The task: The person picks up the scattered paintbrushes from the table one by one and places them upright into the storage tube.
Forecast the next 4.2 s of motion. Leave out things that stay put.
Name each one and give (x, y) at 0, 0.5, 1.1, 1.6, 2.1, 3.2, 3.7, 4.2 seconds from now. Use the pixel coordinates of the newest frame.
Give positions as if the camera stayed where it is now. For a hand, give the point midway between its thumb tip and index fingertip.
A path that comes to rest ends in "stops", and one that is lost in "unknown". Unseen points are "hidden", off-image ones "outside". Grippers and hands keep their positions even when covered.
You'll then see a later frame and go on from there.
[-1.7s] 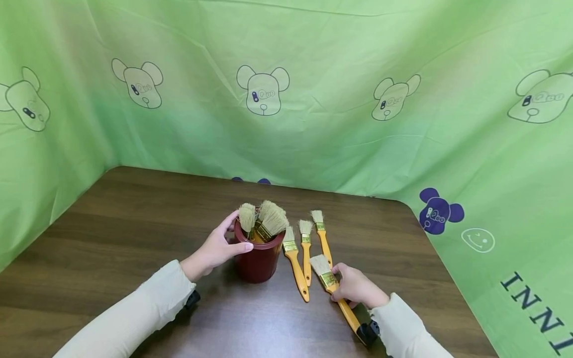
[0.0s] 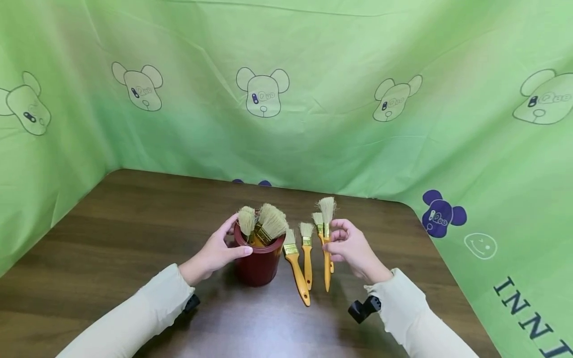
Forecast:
wide paintbrush with yellow handle: (327, 244) (325, 211) (297, 196) (278, 204) (279, 210) (252, 230) stops
right hand: (341, 236) (341, 207) (314, 191) (293, 200) (296, 203) (311, 235) (306, 250) (303, 264)

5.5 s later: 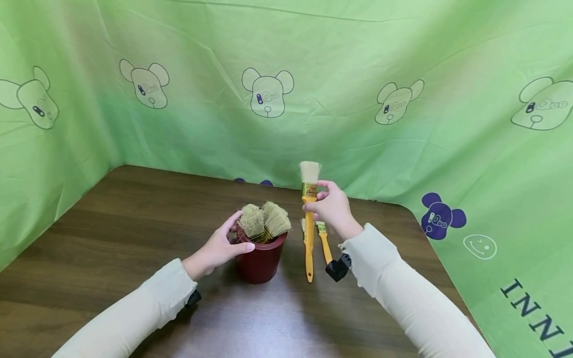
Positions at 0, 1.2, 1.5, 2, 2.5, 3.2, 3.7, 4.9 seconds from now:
medium paintbrush with yellow handle: (310, 214) (290, 195) (285, 201) (283, 207) (272, 222) stops
narrow paintbrush with yellow handle: (324, 242) (324, 242) (324, 242) (324, 242) (324, 242) (324, 240) (337, 252) (340, 237)
right hand: (326, 196) (312, 184) (305, 191) (303, 196) (324, 195) (341, 232) (351, 253) (349, 232)

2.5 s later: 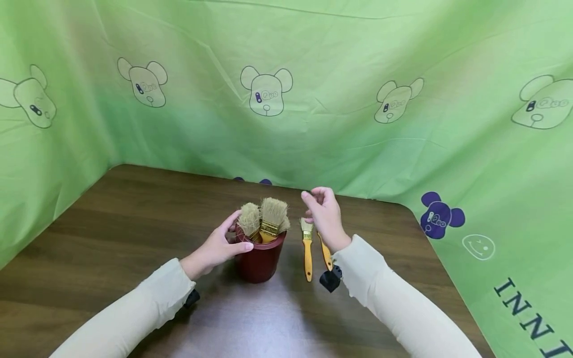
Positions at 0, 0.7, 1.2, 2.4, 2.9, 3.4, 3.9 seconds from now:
narrow paintbrush with yellow handle: (325, 249) (323, 241) (335, 253) (339, 237) (337, 219) (330, 193) (316, 189)
right hand: (323, 194) (340, 231) (350, 252) (348, 231) (345, 210) (347, 180) (337, 178)

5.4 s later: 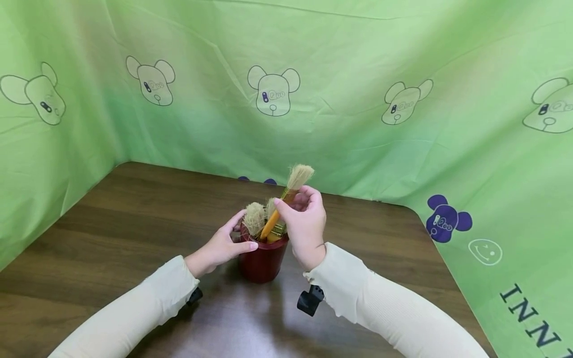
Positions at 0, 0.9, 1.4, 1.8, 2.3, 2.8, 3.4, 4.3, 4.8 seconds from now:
narrow paintbrush with yellow handle: (284, 204) (272, 232) stops
narrow paintbrush with yellow handle: (313, 252) (313, 252) (313, 251) (314, 253) (328, 259) (332, 262) (330, 257) (328, 204) (318, 190)
right hand: (300, 194) (317, 187) (333, 229) (330, 247) (342, 261) (335, 262) (336, 254) (343, 193) (336, 180)

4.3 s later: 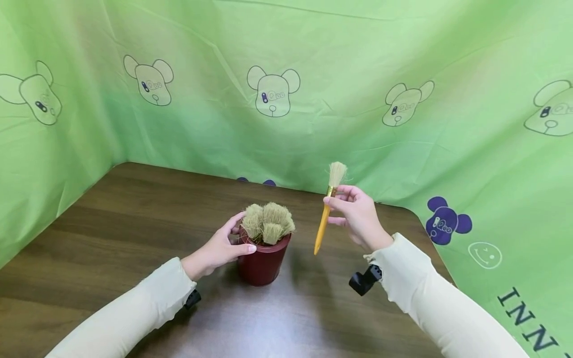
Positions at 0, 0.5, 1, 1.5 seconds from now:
narrow paintbrush with yellow handle: (328, 207) (318, 193) (301, 200) (282, 213)
right hand: (343, 196) (336, 183) (319, 191) (295, 199)

